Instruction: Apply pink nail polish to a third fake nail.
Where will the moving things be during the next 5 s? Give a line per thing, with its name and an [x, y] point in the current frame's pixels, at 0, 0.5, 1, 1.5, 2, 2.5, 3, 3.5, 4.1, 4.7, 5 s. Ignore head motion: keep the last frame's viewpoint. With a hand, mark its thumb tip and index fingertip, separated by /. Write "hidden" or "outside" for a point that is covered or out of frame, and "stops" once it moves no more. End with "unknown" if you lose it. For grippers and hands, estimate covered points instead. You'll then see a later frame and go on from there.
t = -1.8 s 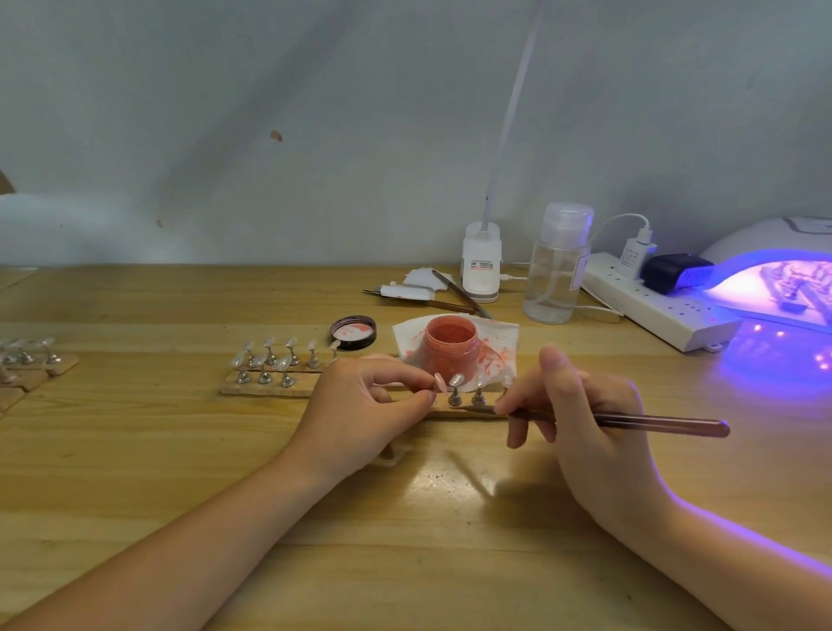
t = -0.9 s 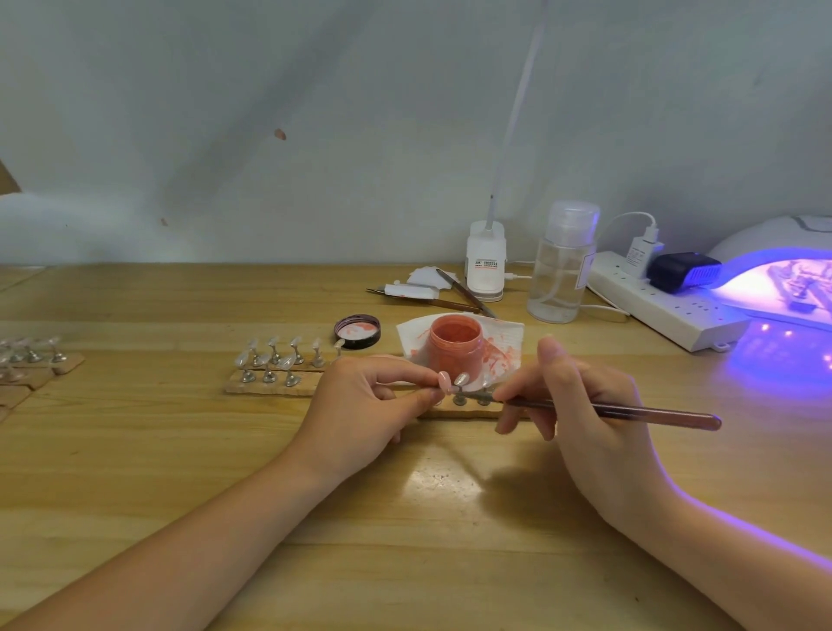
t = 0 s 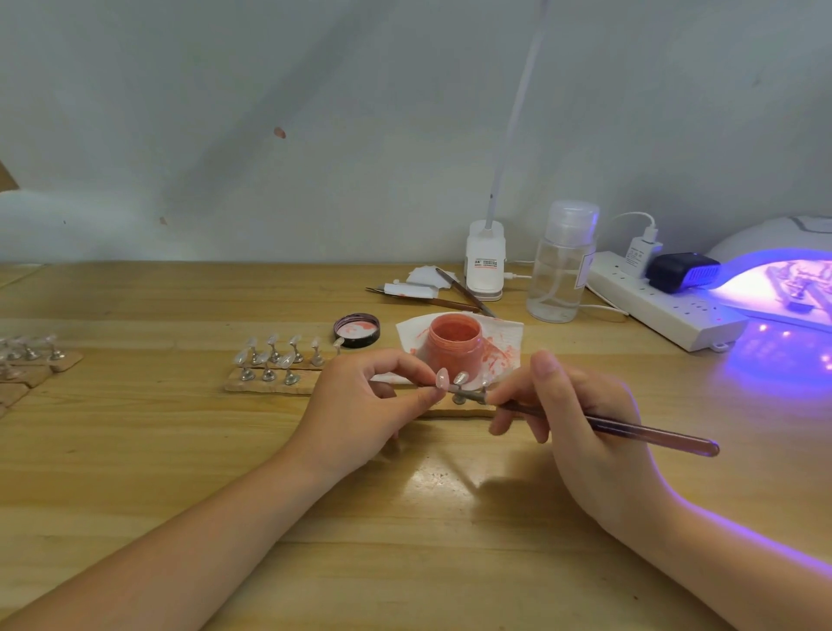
nail brush with rose-brown handle: [585, 422] [588, 423] [593, 424] [589, 420] [569, 414] [577, 426] [572, 419] [582, 405] [591, 416] [591, 411] [576, 419]
right hand: [535, 359]/[484, 405] [532, 357]/[486, 412] [538, 361]/[491, 414] [534, 356]/[489, 406] [506, 354]/[481, 401] [522, 363]/[481, 415] [522, 359]/[480, 400] [538, 336]/[491, 379] [543, 352]/[488, 400] [544, 348]/[490, 396] [517, 356]/[481, 402]

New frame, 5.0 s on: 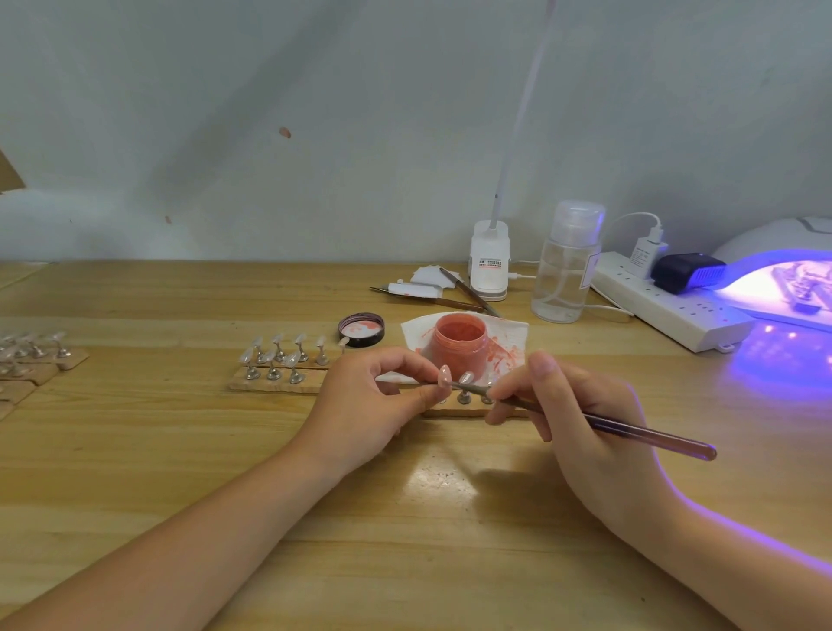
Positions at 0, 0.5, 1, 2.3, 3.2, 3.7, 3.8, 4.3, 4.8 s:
right hand: [524, 356]/[487, 402] [533, 363]/[491, 414] [537, 365]/[491, 415] [532, 360]/[487, 406] [528, 358]/[488, 407] [539, 345]/[495, 384] [530, 344]/[494, 384] stops

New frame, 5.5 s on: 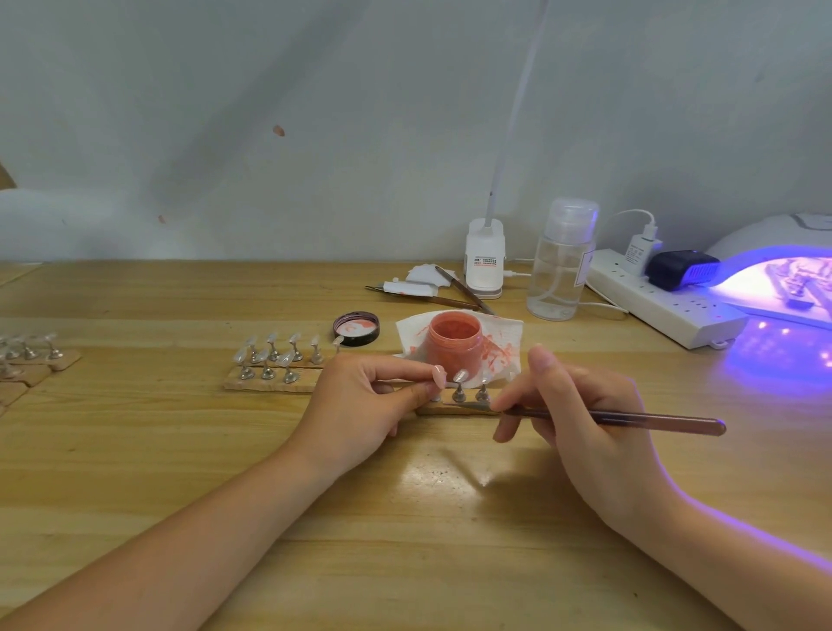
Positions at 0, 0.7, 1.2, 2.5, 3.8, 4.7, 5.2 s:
nail brush with rose-brown handle: [589, 416] [563, 406] [562, 407] [586, 403] [568, 408] [577, 401] [550, 409]
left hand: [441, 382]/[448, 372] [441, 383]/[452, 372] [440, 382]/[452, 375] [449, 385]/[448, 380] [449, 385]/[439, 387] [449, 385]/[437, 378] [443, 376]/[446, 370]
right hand: [529, 354]/[488, 409] [508, 348]/[474, 387] [509, 353]/[475, 392] [532, 334]/[492, 383] [512, 352]/[475, 396] [525, 341]/[487, 382] [479, 380]/[473, 372]

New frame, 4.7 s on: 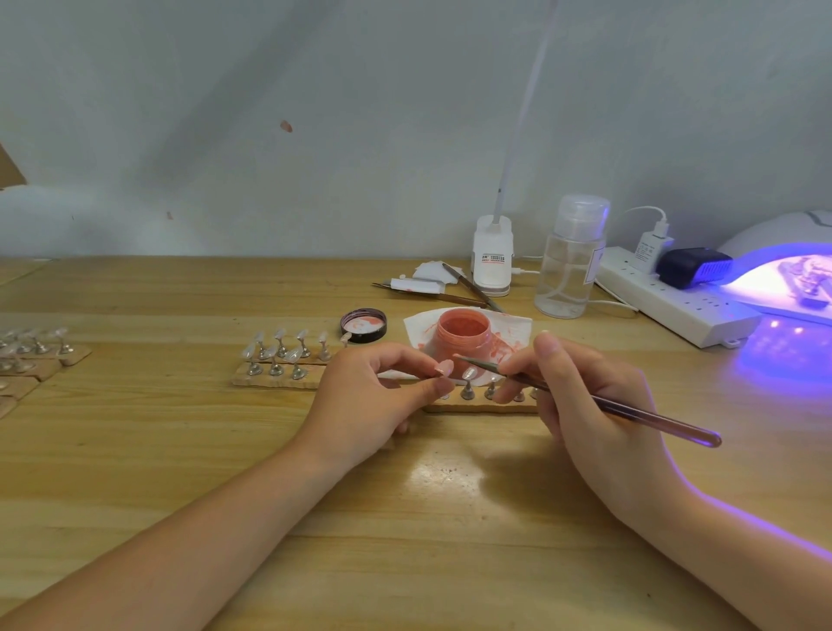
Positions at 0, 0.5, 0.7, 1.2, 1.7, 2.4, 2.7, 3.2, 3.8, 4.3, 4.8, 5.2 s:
nail brush with rose-brown handle: [590, 399] [562, 407] [572, 417] [594, 420] [599, 419] [583, 416] [570, 409] [564, 414] [583, 429] [588, 429] [584, 409] [582, 435]
left hand: [458, 382]/[447, 376] [453, 373]/[456, 367] [453, 371]/[456, 368] [454, 374]/[458, 372] [453, 376]/[456, 372] [450, 373]/[455, 369] [452, 374]/[457, 368] [447, 374]/[457, 369] [446, 371]/[453, 368] [447, 364]/[449, 366] [453, 371]/[439, 376] [453, 372]/[438, 379]
right hand: [537, 338]/[498, 379] [489, 377]/[484, 369] [502, 368]/[484, 389] [545, 356]/[505, 405] [552, 352]/[504, 402] [543, 358]/[492, 404] [531, 353]/[491, 389] [517, 363]/[485, 395] [523, 359]/[486, 413] [545, 372]/[500, 417] [549, 350]/[498, 388] [538, 370]/[487, 415]

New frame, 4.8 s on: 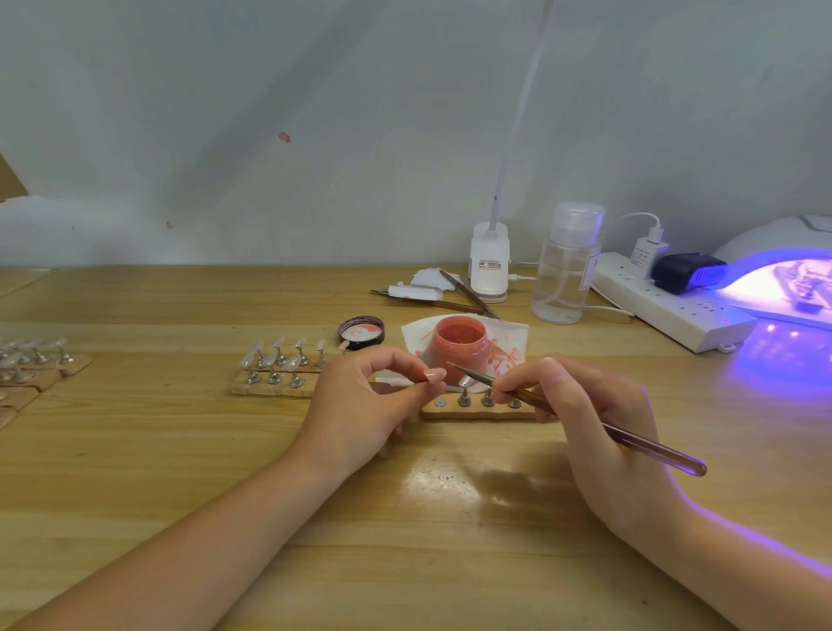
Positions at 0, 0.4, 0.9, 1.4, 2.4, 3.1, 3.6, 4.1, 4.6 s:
nail brush with rose-brown handle: [577, 416] [576, 442] [577, 436] [597, 404] [625, 396] [637, 395] [636, 395] [638, 392] [653, 353]
fake nail on small metal stand: [434, 376] [434, 378] [432, 376] [437, 385] [439, 396] [434, 401] stops
fake nail on small metal stand: [464, 392] [464, 392] [464, 392] [464, 392] [464, 392] [462, 395] [464, 397] [457, 380] [451, 353]
left hand: [449, 379]/[435, 384] [449, 380]/[434, 387] [449, 378]/[432, 384] [453, 390]/[447, 391] [456, 416]/[447, 397] [474, 406]/[478, 393] [477, 406]/[470, 403] [464, 382]/[466, 381] [459, 367]/[466, 359]
right hand: [542, 358]/[493, 395] [532, 378]/[482, 423] [530, 377]/[484, 423] [572, 344]/[507, 383] [554, 343]/[539, 385] [559, 336]/[556, 389] [558, 336]/[544, 377] [550, 334]/[556, 391] [588, 297]/[592, 358]

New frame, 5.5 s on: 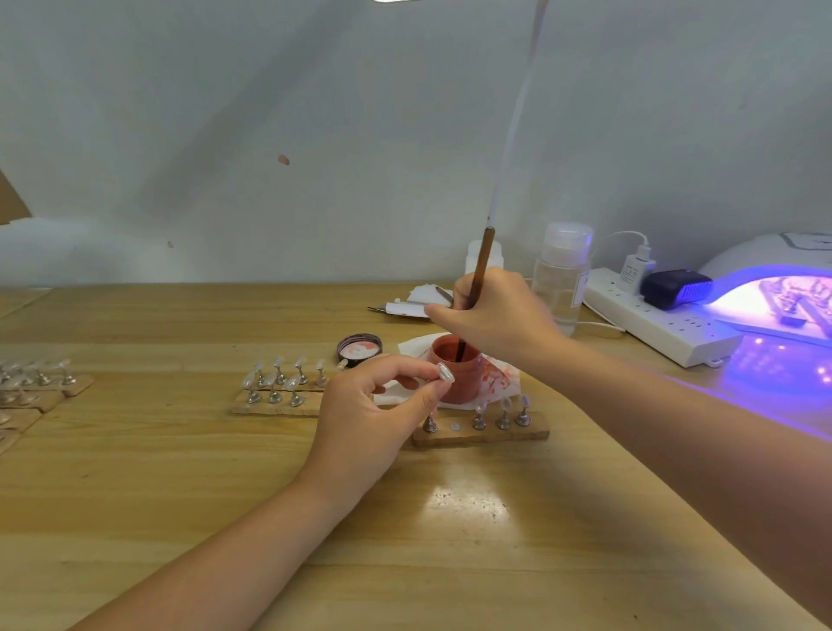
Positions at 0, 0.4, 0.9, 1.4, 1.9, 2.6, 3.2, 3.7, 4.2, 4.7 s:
nail brush with rose-brown handle: [474, 294] [523, 261] [478, 295] [546, 289] [602, 334] [592, 416] [571, 420] [590, 417] [600, 422] [593, 418]
right hand: [427, 295]/[465, 321] [469, 251]/[504, 282] [423, 300]/[461, 325] [496, 276]/[524, 302] [548, 274]/[524, 316] [522, 346]/[475, 390] [513, 344]/[468, 387] [525, 343]/[477, 385] [528, 348]/[486, 396] [523, 343]/[481, 391]

